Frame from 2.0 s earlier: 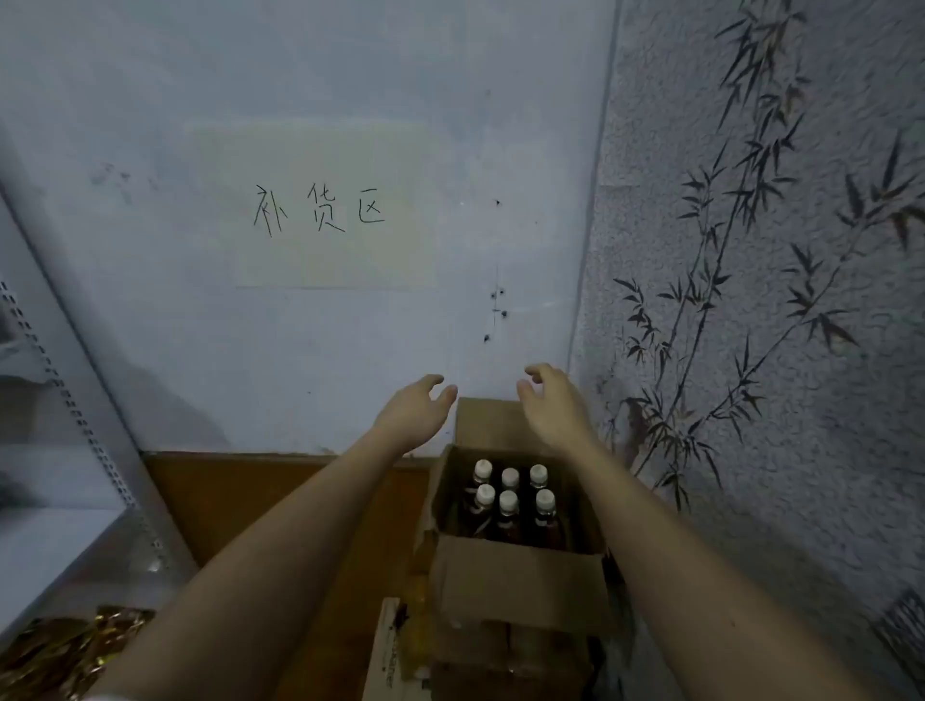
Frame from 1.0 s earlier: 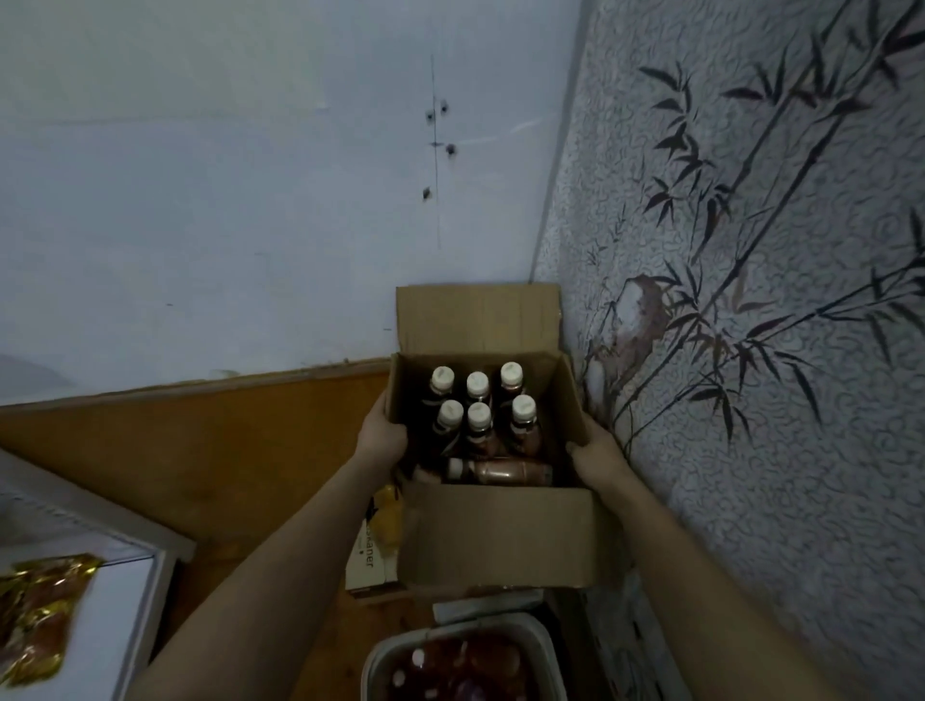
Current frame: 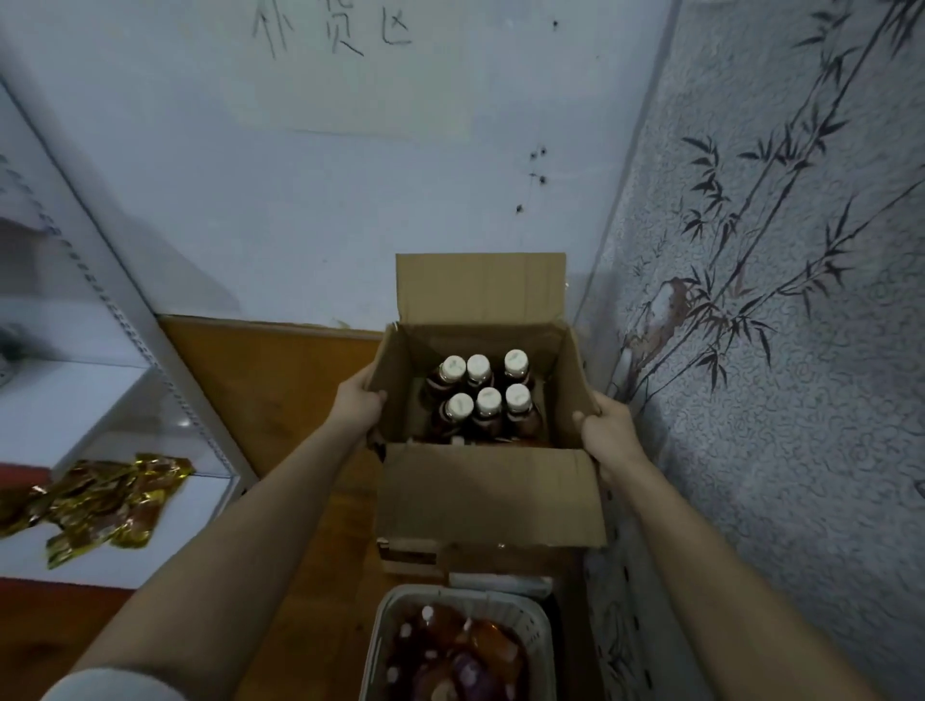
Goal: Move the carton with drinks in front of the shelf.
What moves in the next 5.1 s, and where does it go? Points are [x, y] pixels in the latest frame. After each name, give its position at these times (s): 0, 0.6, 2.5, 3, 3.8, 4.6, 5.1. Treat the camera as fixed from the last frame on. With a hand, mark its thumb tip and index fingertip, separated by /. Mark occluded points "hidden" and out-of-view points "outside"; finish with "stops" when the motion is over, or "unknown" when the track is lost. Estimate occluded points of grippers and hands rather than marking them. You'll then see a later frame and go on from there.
open cardboard carton: [484, 412] [26, 592] outside outside hidden outside outside
left hand: [375, 396]/[384, 360] outside outside unknown
right hand: [579, 417]/[560, 392] [224, 516]/[211, 481] outside outside unknown

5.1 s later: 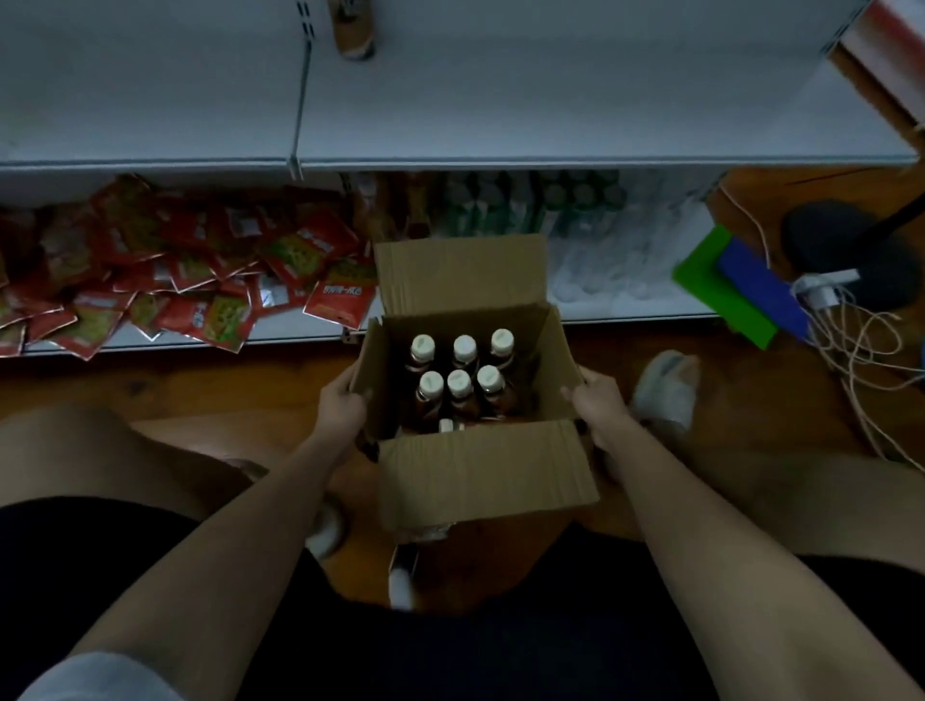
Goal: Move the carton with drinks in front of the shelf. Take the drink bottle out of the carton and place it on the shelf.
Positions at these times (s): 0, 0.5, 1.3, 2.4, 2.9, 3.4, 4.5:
open cardboard carton: [470, 384] [477, 411] [474, 393] [478, 323] stops
Nescafe bottle with white cap: [428, 402] [428, 402] [428, 402] [441, 379] [442, 296] [412, 159] [330, 42]
Nescafe bottle with white cap: [462, 399] [462, 399] [462, 399] [489, 343] [503, 244] [497, 103] outside
left hand: [366, 394]/[370, 359] [403, 398]/[404, 376] [423, 326]/[427, 317] [455, 340]/[447, 326] [458, 235]/[453, 218] [416, 44]/[422, 30] outside
right hand: [565, 389]/[564, 363] [554, 393]/[547, 376] [557, 326]/[551, 334] [488, 339]/[479, 324] [510, 214]/[501, 192] [507, 40]/[495, 12] outside

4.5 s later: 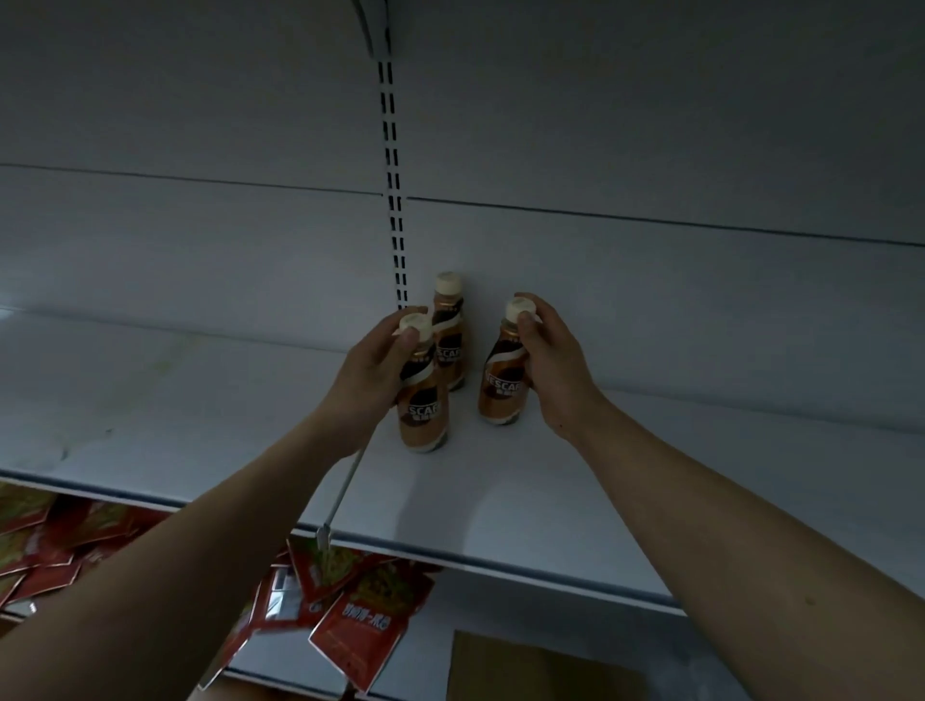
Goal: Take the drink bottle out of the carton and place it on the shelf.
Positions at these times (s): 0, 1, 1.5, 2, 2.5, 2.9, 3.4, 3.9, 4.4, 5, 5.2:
Nescafe bottle with white cap: [421, 386] [433, 367] [435, 363] [431, 356] stops
Nescafe bottle with white cap: [507, 364] [493, 343] [495, 338] [489, 329] stops
Nescafe bottle with white cap: outside outside outside outside outside outside outside outside outside outside [555, 688]
left hand: [416, 323]/[434, 310] [447, 387]/[441, 333] [450, 383]/[409, 325] [456, 413]/[435, 411] [518, 654]/[515, 644] outside outside outside outside [551, 678]/[550, 653] [556, 641]/[561, 610]
right hand: [524, 314]/[513, 297] [479, 357]/[493, 328] [476, 358]/[505, 341] [522, 389]/[531, 435] [537, 632]/[556, 680] outside outside outside outside outside/[638, 697] [649, 682]/[643, 654]

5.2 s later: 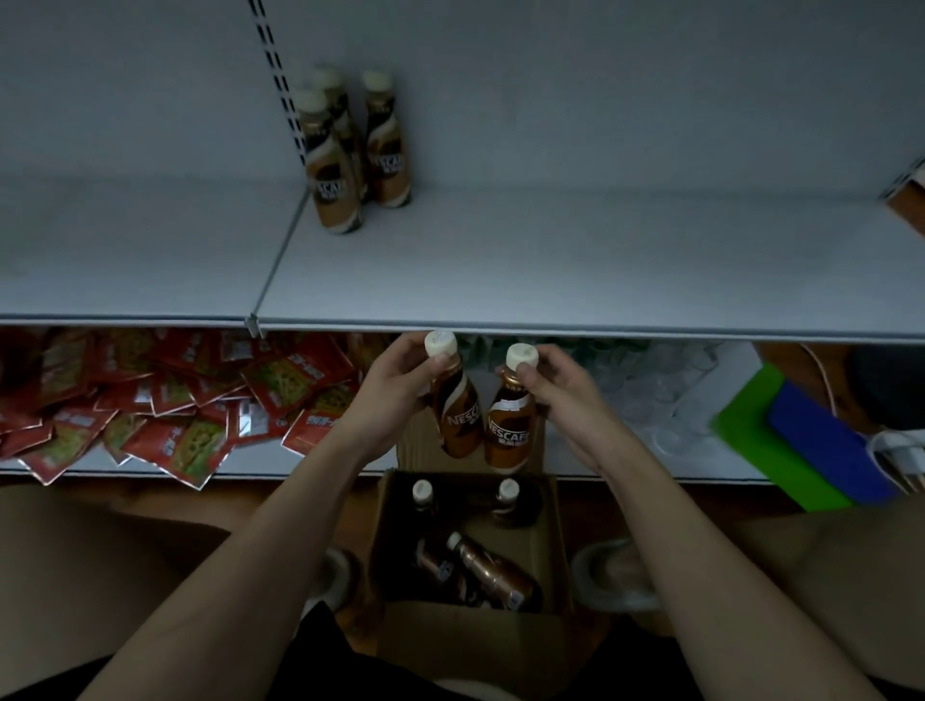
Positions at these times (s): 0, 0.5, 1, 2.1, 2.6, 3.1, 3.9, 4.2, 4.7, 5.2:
Nescafe bottle with white cap: [454, 397] [429, 290] [411, 184] [380, 169] [380, 166] [385, 190] stops
Nescafe bottle with white cap: [512, 411] [505, 291] [480, 201] [442, 164] [444, 165] [435, 148] stops
left hand: [445, 356]/[451, 340] [418, 225]/[431, 208] [395, 105]/[405, 83] [361, 106]/[375, 88] [370, 94]/[361, 70] [385, 126]/[378, 137] [433, 423]/[435, 426] [433, 497]/[427, 510] [442, 500]/[426, 492] [430, 499]/[419, 492]
right hand: [511, 368]/[509, 355] [513, 211]/[498, 207] [482, 101]/[477, 89] [436, 85]/[431, 80] [447, 79]/[454, 78] [462, 93]/[483, 133] [475, 400]/[493, 421] [498, 486]/[500, 497] [499, 498]/[509, 492] [502, 498]/[512, 489]

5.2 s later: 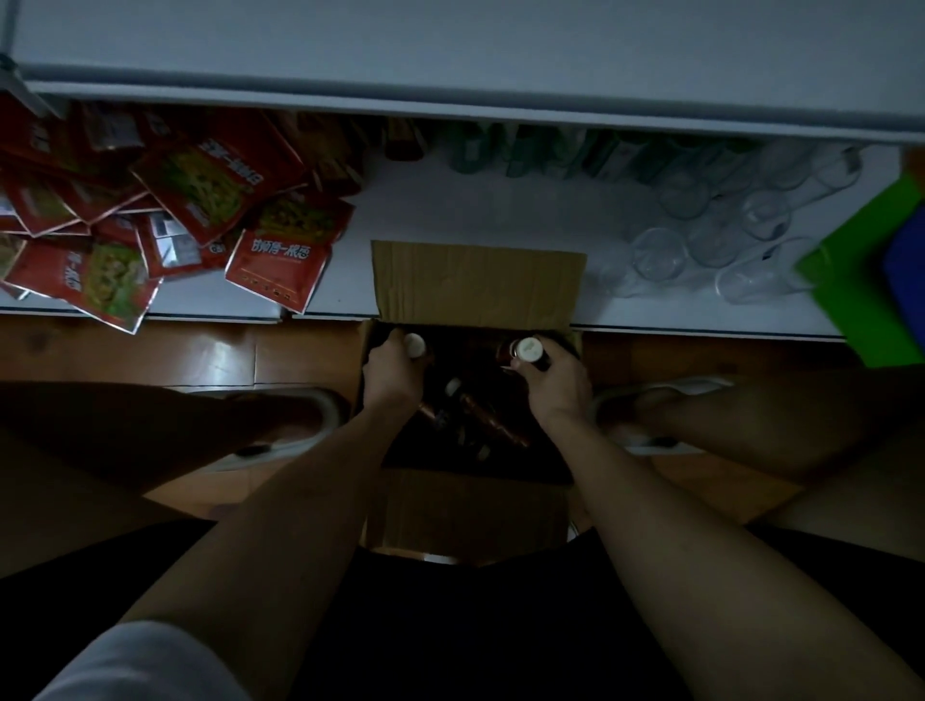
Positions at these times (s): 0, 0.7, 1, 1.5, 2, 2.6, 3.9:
Nescafe bottle with white cap: [415, 357] [441, 376] [446, 355] [438, 271] outside outside outside
Nescafe bottle with white cap: [522, 357] [525, 378] [537, 374] [583, 308] outside outside outside
left hand: [423, 353]/[409, 342] [448, 360]/[430, 333] [439, 322]/[430, 287] [399, 192]/[418, 132] unknown
right hand: [513, 357]/[525, 343] [527, 340]/[520, 321] [552, 302]/[539, 285] [630, 169]/[586, 139] unknown

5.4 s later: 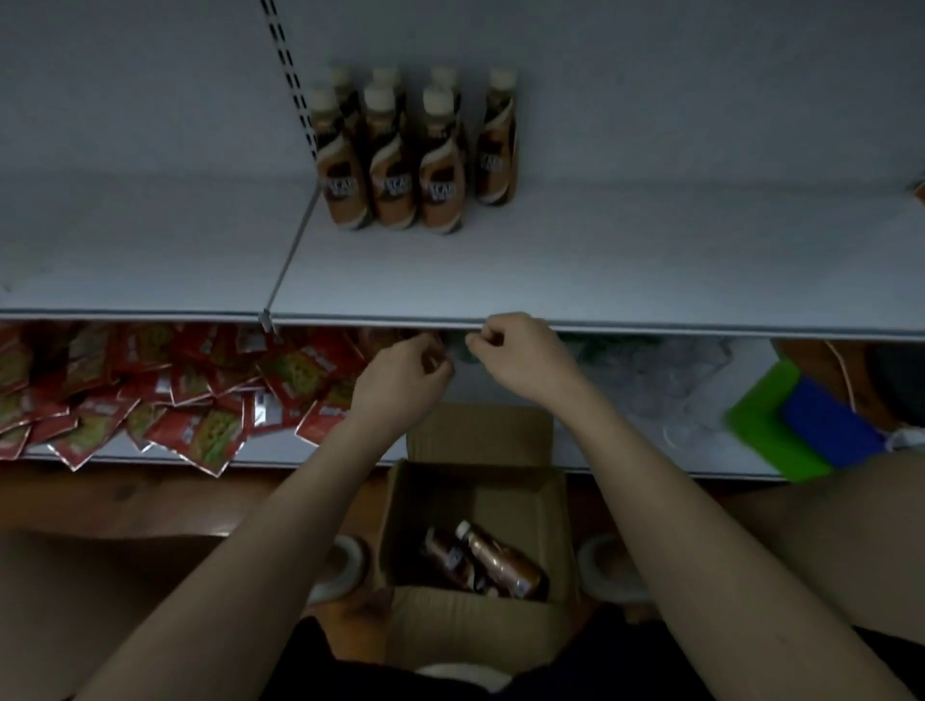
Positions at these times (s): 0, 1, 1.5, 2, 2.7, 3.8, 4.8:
Nescafe bottle with white cap: [452, 561] [456, 557] [456, 563] [459, 508] [461, 414] [486, 164] [499, 145]
Nescafe bottle with white cap: [503, 562] [492, 541] [490, 545] [519, 494] [527, 428] [577, 176] [557, 132]
left hand: [450, 356]/[444, 361] [449, 554]/[457, 531] [454, 556]/[461, 533] [444, 535]/[437, 501] [478, 448]/[465, 383] [517, 215]/[474, 163] [503, 213]/[471, 157]
right hand: [469, 336]/[496, 362] [488, 555]/[494, 534] [493, 563]/[496, 533] [507, 516]/[509, 481] [523, 439]/[523, 406] [556, 175]/[560, 155] [547, 137]/[550, 128]

